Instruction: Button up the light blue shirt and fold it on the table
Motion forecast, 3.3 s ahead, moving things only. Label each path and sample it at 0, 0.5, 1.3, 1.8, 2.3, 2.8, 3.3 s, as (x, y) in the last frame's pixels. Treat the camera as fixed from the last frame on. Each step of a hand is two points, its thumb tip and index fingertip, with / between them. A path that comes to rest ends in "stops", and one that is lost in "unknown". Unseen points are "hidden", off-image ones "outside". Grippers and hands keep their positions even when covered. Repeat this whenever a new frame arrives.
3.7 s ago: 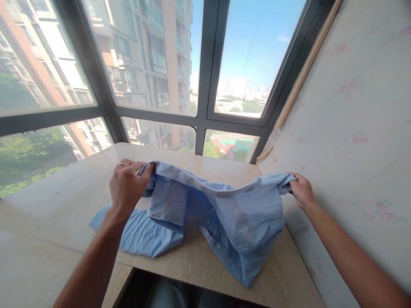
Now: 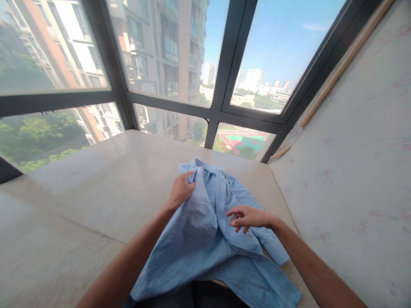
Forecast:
light blue shirt: (205, 231) (214, 238) (216, 237) (207, 236) (211, 232) (199, 210) (198, 208)
left hand: (194, 185)/(196, 175) (194, 202)/(196, 196) (180, 195)/(177, 188) unknown
right hand: (231, 225)/(225, 215) (213, 202)/(213, 198) (219, 212)/(221, 209) (203, 218)/(199, 212) (236, 193)/(236, 184) (219, 192)/(226, 182) (225, 177)/(231, 175)

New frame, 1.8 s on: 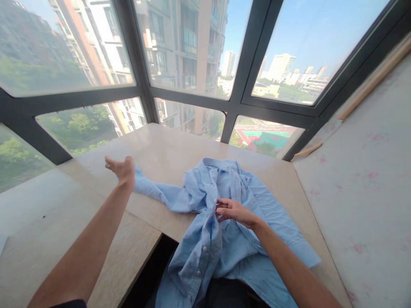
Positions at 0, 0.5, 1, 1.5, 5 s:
light blue shirt: (220, 227) (224, 224) (212, 201) (211, 200) (207, 200)
right hand: (217, 209)/(213, 204) (252, 189)/(253, 180) (233, 187)/(241, 177) (240, 172)/(248, 171) (263, 173)/(264, 172)

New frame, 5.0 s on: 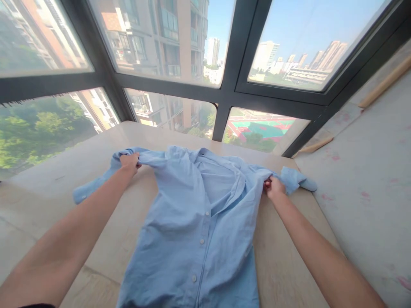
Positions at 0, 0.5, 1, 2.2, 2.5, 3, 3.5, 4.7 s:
light blue shirt: (202, 221) (222, 217) (223, 223) (231, 226) (232, 226) (227, 226) (225, 231) (215, 228)
left hand: (140, 153)/(138, 152) (152, 156)/(153, 160) unknown
right hand: (266, 177)/(268, 177) (267, 177)/(268, 178) (268, 219)/(257, 220) (273, 256)/(274, 238) (259, 262)/(257, 241) (256, 263)/(253, 243) (256, 265)/(253, 244) (266, 295)/(259, 265)

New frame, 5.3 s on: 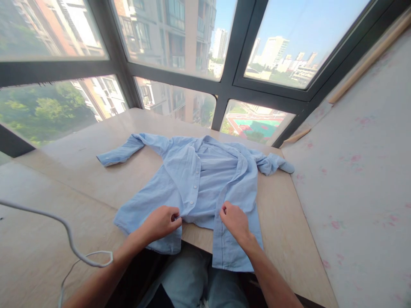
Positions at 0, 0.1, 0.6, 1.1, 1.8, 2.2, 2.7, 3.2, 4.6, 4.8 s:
light blue shirt: (205, 190) (206, 190) (206, 190) (206, 186) (207, 184) (207, 187) (204, 192) (206, 190) (201, 175) (200, 177)
left hand: (179, 219)/(173, 225) (178, 219)/(170, 225) (177, 218)/(169, 224) (175, 162)/(177, 171) (177, 232)/(186, 221) (164, 225)/(179, 222) (150, 229)/(154, 223) (193, 169)/(190, 165) (182, 123)/(178, 121) (184, 132)/(179, 127)
right hand: (224, 209)/(223, 210) (225, 208)/(224, 212) (220, 211)/(224, 215) (237, 173)/(235, 182) (243, 237)/(243, 214) (267, 237)/(264, 239) (254, 242)/(251, 247) (237, 185)/(234, 178) (222, 133)/(223, 130) (220, 141)/(221, 138)

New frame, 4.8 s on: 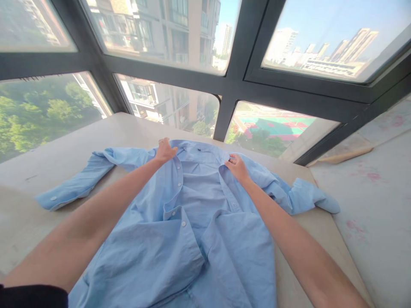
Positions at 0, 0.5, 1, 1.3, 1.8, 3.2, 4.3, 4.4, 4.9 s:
light blue shirt: (196, 217) (194, 225) (192, 231) (189, 239) (185, 248) (190, 237) (187, 241) (186, 240) (187, 245)
left hand: (176, 148)/(169, 140) (214, 214)/(206, 190) (156, 290)/(173, 277) outside outside (198, 177)/(191, 168) (164, 295)/(163, 284) (166, 296)/(164, 283) (160, 301)/(162, 294)
right hand: (226, 161)/(227, 155) (228, 185)/(230, 172) (201, 285)/(199, 251) (218, 303)/(210, 296) outside (248, 288)/(247, 261) (180, 294)/(168, 292) (189, 288)/(177, 285) (205, 293)/(192, 304)

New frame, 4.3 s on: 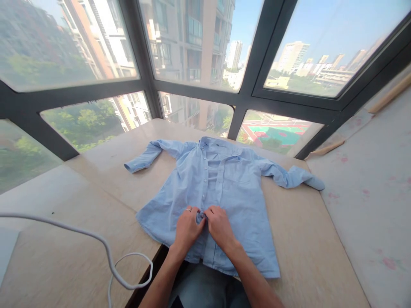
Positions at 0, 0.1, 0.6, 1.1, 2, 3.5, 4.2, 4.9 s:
left hand: (201, 217)/(199, 213) (202, 218)/(200, 213) (200, 217)/(200, 217) (202, 219)/(200, 216) (200, 217)/(202, 217) (205, 215)/(206, 219) stops
right hand: (210, 216)/(203, 216) (216, 216)/(208, 215) (225, 217)/(218, 223) (209, 219)/(208, 222) (208, 214)/(206, 218) (213, 220)/(208, 221) (217, 218)/(210, 219) (215, 221)/(207, 219)

